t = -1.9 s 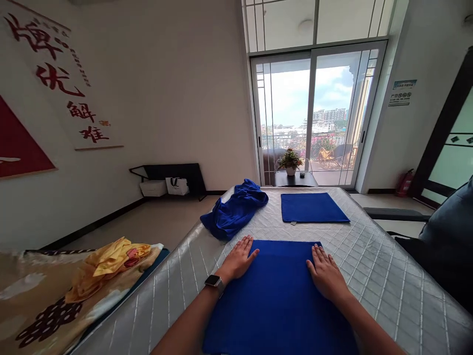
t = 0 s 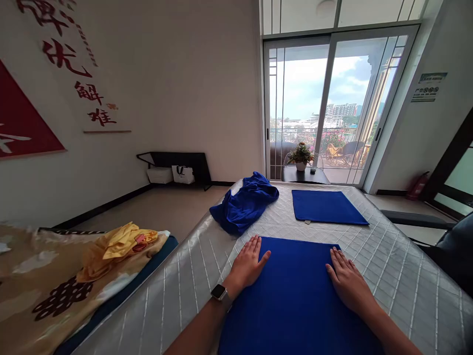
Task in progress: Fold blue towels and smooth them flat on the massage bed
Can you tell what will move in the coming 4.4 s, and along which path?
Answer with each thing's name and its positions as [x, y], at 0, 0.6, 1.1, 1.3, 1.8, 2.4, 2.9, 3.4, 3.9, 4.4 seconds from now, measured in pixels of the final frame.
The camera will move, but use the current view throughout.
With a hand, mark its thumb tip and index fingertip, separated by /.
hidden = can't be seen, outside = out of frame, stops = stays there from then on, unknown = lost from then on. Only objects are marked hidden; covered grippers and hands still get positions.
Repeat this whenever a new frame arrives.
flat blue towel with white tag: [298, 290] [298, 290] [296, 289] [298, 287] [309, 279] [305, 282] stops
left hand: [270, 253]/[261, 238] [259, 248]/[254, 237] [248, 247]/[250, 238] [247, 246]/[250, 238] unknown
right hand: [329, 268]/[331, 251] [332, 268]/[332, 252] [339, 246]/[338, 245] [338, 244]/[338, 248] [345, 239]/[345, 238] [337, 280]/[342, 261] [338, 277]/[341, 259] [344, 283]/[337, 262] stops

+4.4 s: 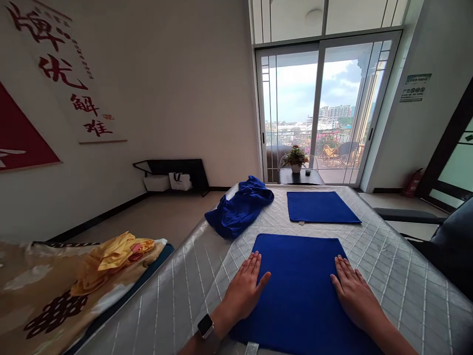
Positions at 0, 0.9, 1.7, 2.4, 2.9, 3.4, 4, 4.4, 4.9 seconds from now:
left hand: [268, 276]/[262, 255] [268, 279]/[262, 257] [270, 278]/[262, 257] [353, 307]/[341, 275] [275, 299]/[270, 270] [270, 302]/[265, 272] [269, 301]/[265, 272] outside/[334, 304] outside/[311, 303]
right hand: [334, 280]/[334, 261] [335, 278]/[335, 259] [344, 308]/[344, 283] [346, 307]/[342, 283] [344, 308]/[341, 284] [346, 314]/[345, 289] [346, 330]/[346, 301] stops

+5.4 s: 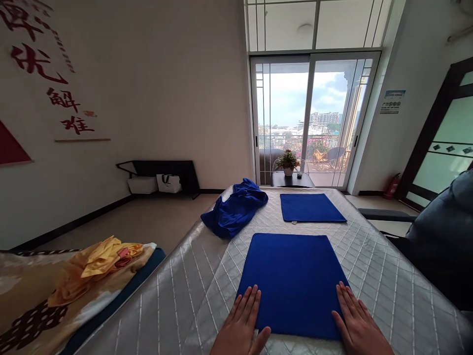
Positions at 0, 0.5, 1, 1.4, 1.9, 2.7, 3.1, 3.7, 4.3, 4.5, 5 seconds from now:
left hand: [266, 332]/[262, 294] [268, 333]/[262, 295] [267, 332]/[260, 295] [314, 300]/[308, 267] [299, 271]/[291, 252] [265, 263]/[257, 247] [265, 263]/[257, 247] [267, 261]/[257, 246] [324, 246]/[317, 237] [316, 246]/[309, 236] [281, 242]/[272, 233]
right hand: [333, 317]/[331, 296] [330, 285]/[329, 266] [324, 272]/[324, 256] [323, 271]/[325, 255] [324, 271]/[325, 255] [327, 275]/[324, 261] [316, 249]/[319, 238] [316, 248]/[319, 237] [320, 251]/[317, 237] [316, 248]/[317, 237] [314, 248]/[317, 237]

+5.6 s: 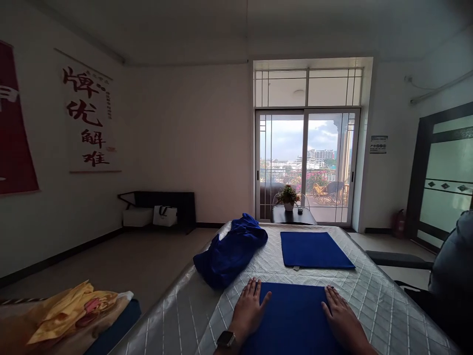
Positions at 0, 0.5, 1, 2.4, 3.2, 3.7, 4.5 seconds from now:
left hand: [271, 293]/[260, 280] [270, 292]/[260, 280] [270, 293]/[260, 280] [332, 310]/[320, 293] [270, 301]/[257, 286] [269, 301]/[256, 286] [316, 323]/[306, 300]
right hand: [323, 305]/[325, 289] [323, 305]/[326, 289] [321, 300]/[324, 286] [325, 303]/[325, 286] [325, 303]/[326, 287] [334, 322]/[334, 302] [334, 329]/[334, 307]

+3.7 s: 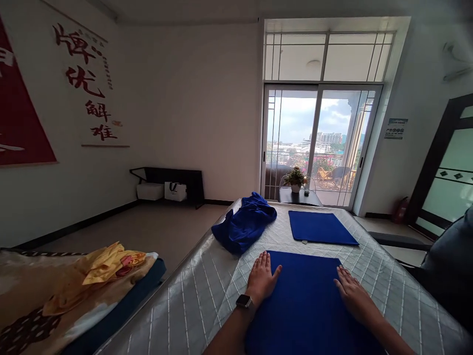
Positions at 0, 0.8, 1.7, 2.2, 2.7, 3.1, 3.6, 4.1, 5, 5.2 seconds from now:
left hand: [280, 265]/[268, 254] [323, 283]/[313, 266] [285, 288]/[273, 269] [287, 287]/[273, 269] [286, 287]/[274, 269] [325, 312]/[315, 285] [321, 322]/[311, 292] [287, 336]/[281, 297] outside/[318, 311] outside/[360, 326]
right hand: [336, 284]/[336, 270] [335, 289]/[337, 273] [336, 291]/[337, 274] [342, 300]/[341, 282] [347, 323]/[346, 299] unknown

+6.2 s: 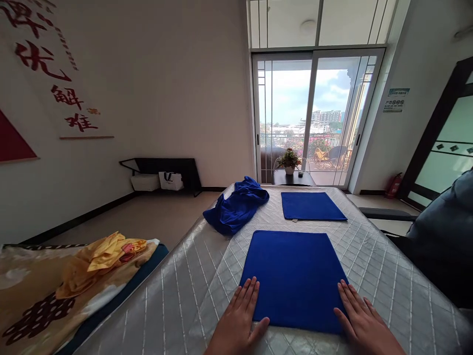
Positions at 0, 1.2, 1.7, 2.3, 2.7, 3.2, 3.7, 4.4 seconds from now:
left hand: [264, 320]/[260, 284] [315, 272]/[307, 253] [266, 256]/[256, 243] [267, 256]/[257, 243] [267, 257]/[256, 243] [268, 256]/[256, 243] [320, 251]/[313, 237] [276, 241]/[266, 231]
right hand: [335, 311]/[333, 290] [323, 269]/[325, 253] [325, 270]/[324, 255] [323, 255]/[323, 243] [318, 246]/[319, 236] stops

